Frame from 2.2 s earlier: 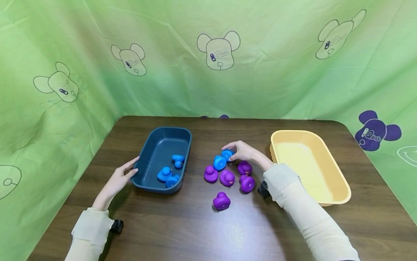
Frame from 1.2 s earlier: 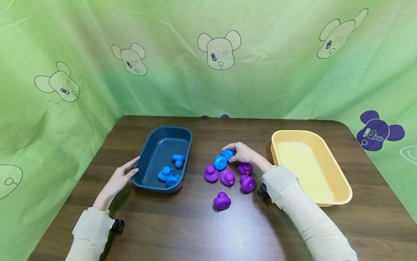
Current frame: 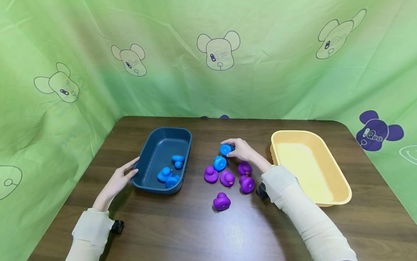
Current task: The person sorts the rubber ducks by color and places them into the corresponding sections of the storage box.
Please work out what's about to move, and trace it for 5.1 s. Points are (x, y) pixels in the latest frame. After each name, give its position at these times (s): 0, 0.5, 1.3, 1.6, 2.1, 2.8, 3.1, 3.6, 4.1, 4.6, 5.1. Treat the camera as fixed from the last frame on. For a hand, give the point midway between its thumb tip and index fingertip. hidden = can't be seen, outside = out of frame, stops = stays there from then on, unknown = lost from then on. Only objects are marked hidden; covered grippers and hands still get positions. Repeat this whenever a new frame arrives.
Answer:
blue rubber duck: (227, 149) (222, 147) (212, 146) (207, 146) (200, 144) (192, 142) (188, 142) (183, 143) (181, 144) (169, 144) (169, 144)
right hand: (235, 149) (231, 146) (220, 145) (215, 145) (208, 143) (201, 141) (196, 141) (190, 144) (189, 143) (192, 145) (198, 149)

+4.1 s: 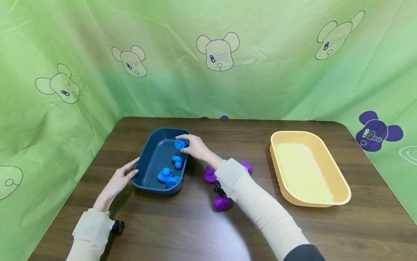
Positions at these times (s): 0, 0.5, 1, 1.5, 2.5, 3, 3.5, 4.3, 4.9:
blue rubber duck: (181, 144) (168, 144) stops
right hand: (189, 144) (192, 145) (198, 150) (207, 153) (223, 157) (228, 160) (229, 161) stops

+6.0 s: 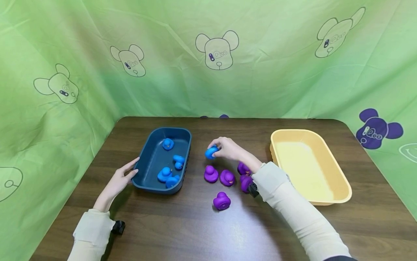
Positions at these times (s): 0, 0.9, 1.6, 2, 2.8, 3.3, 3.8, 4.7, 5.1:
blue rubber duck: (212, 153) (200, 148) (190, 147) (186, 146) (182, 146) (179, 144) stops
left hand: (150, 164) (149, 164) (149, 164) (150, 164) (150, 164) (150, 164) (150, 163) (167, 149) (193, 153)
right hand: (222, 152) (210, 147) (200, 146) (196, 145) (193, 144) (196, 144) (205, 147) (242, 146) (272, 146)

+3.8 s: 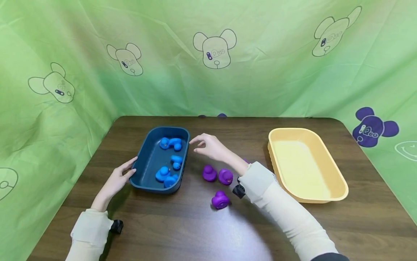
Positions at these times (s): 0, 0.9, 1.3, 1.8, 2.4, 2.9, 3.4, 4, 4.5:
left hand: (148, 163) (165, 148) (191, 153) (218, 165) (232, 185) (235, 192) stops
right hand: (203, 147) (240, 145) (270, 144) (304, 147) (330, 155) (344, 158) (342, 163) stops

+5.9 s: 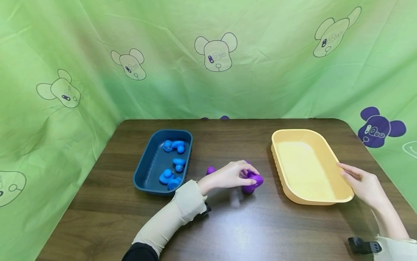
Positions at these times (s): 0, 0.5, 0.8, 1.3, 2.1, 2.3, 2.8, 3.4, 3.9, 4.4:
purple rubber duck: (255, 181) (267, 175) (273, 173) (285, 173) (298, 176) (300, 177) (329, 191) stops
left hand: (268, 179) (280, 174) (286, 172) (297, 172) (310, 176) (312, 177) (309, 177) (294, 176) (283, 177) (273, 177)

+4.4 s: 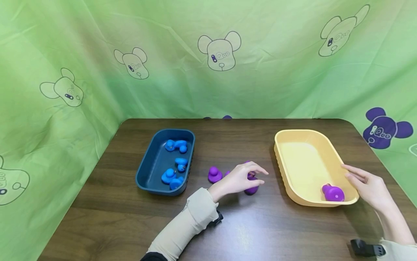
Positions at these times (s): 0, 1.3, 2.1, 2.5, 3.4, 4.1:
purple rubber duck: (251, 188) (251, 188) (252, 185) (252, 185) (253, 184) (258, 181)
left hand: (277, 178) (264, 181) (263, 183) (264, 184) (265, 185) (270, 183)

